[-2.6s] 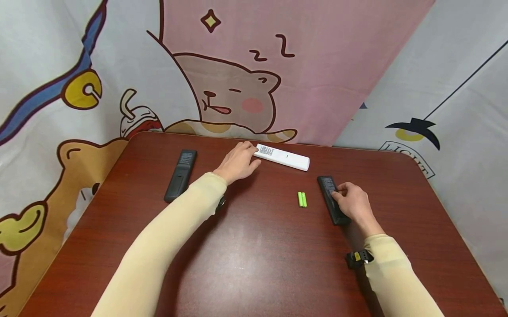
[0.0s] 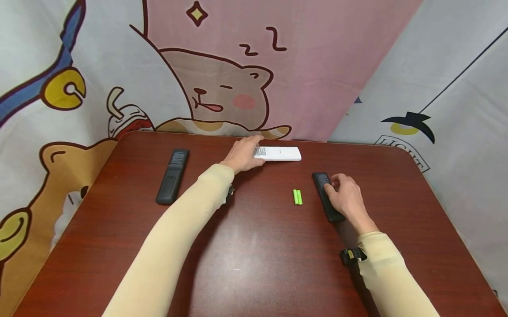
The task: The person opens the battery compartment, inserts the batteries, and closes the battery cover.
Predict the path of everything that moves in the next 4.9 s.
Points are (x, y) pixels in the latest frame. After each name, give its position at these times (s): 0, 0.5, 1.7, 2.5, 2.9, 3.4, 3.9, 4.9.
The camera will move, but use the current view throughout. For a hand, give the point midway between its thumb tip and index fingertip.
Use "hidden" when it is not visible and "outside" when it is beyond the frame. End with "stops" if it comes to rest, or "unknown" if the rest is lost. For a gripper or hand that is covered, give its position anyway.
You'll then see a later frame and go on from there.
white remote control: (275, 153) (266, 149) (253, 153) (249, 158) (250, 160) stops
white battery cover: (288, 153) (277, 152) (259, 174) (248, 177) (249, 179) (251, 180) stops
left hand: (269, 149) (262, 141) (253, 129) (255, 132) (257, 135) (259, 137) (259, 137) (261, 140)
right hand: (336, 182) (331, 179) (303, 178) (284, 174) (272, 173) (264, 173) stops

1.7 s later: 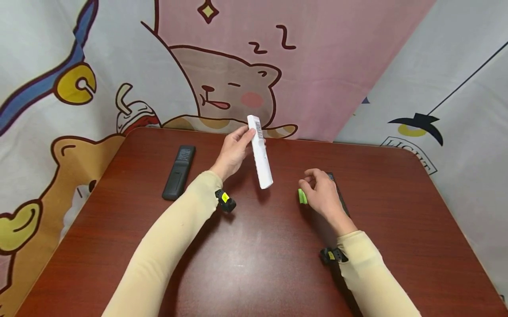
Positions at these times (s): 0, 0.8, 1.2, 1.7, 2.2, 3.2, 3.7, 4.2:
white remote control: (260, 151) (255, 156) (257, 158) (259, 160) (258, 160) (258, 162) (256, 162) (254, 161)
white battery cover: (265, 172) (254, 175) (256, 177) (257, 178) (257, 178) (258, 182) (258, 182) (264, 182)
left hand: (261, 127) (262, 131) (264, 133) (266, 135) (266, 135) (268, 139) (265, 138) (262, 137)
right hand: (309, 177) (290, 173) (279, 171) (271, 171) (268, 171) (268, 173) (269, 172) (276, 173)

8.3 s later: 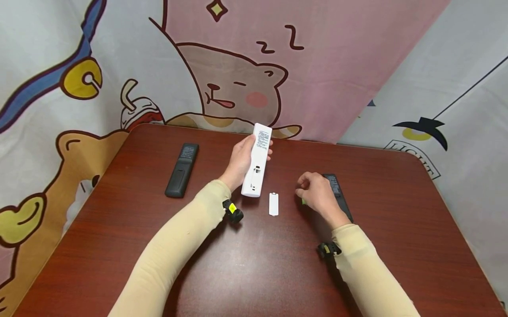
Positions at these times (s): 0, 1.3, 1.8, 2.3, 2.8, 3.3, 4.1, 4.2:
green battery: hidden (303, 196) (302, 195) (303, 193) (301, 187) (294, 184) (285, 181) (284, 181)
right hand: (304, 188) (308, 197) (307, 196) (307, 194) (305, 188) (300, 185) (289, 182) (288, 182)

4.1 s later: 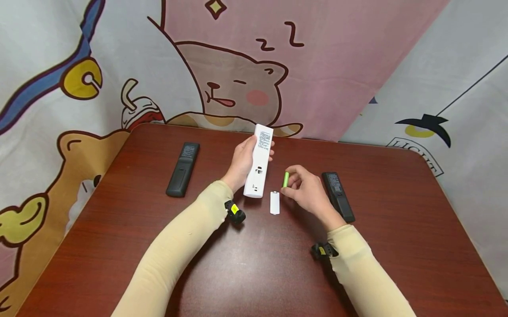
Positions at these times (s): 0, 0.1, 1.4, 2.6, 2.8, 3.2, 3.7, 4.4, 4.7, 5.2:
green battery: (286, 180) (285, 180) (269, 176) (261, 178) stops
right hand: (290, 181) (289, 180) (272, 178) (266, 179) (266, 177) (267, 175) (268, 176) stops

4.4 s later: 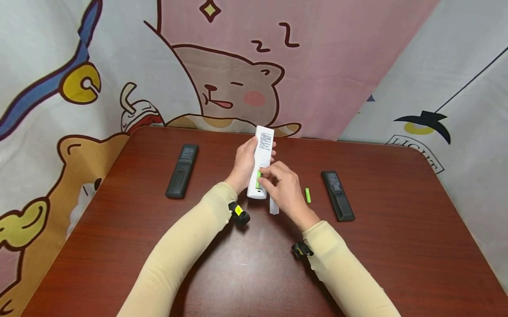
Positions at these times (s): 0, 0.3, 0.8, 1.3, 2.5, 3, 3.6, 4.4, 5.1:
right hand: (266, 176) (267, 177) (268, 178) (273, 179) (296, 182) (305, 183) (312, 186) (314, 194) (314, 195)

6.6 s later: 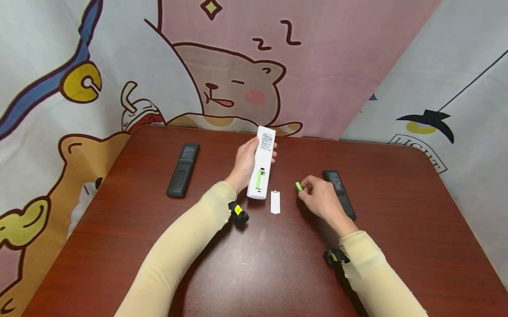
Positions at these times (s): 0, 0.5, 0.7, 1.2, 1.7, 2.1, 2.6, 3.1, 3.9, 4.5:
green battery: (299, 187) (294, 185) (292, 185) (288, 184) (280, 184) (277, 184) (273, 183) (268, 182) (266, 181) (265, 180)
right hand: (308, 190) (303, 189) (300, 189) (295, 188) (288, 188) (284, 187) (280, 187) (277, 186) (275, 185) (272, 185)

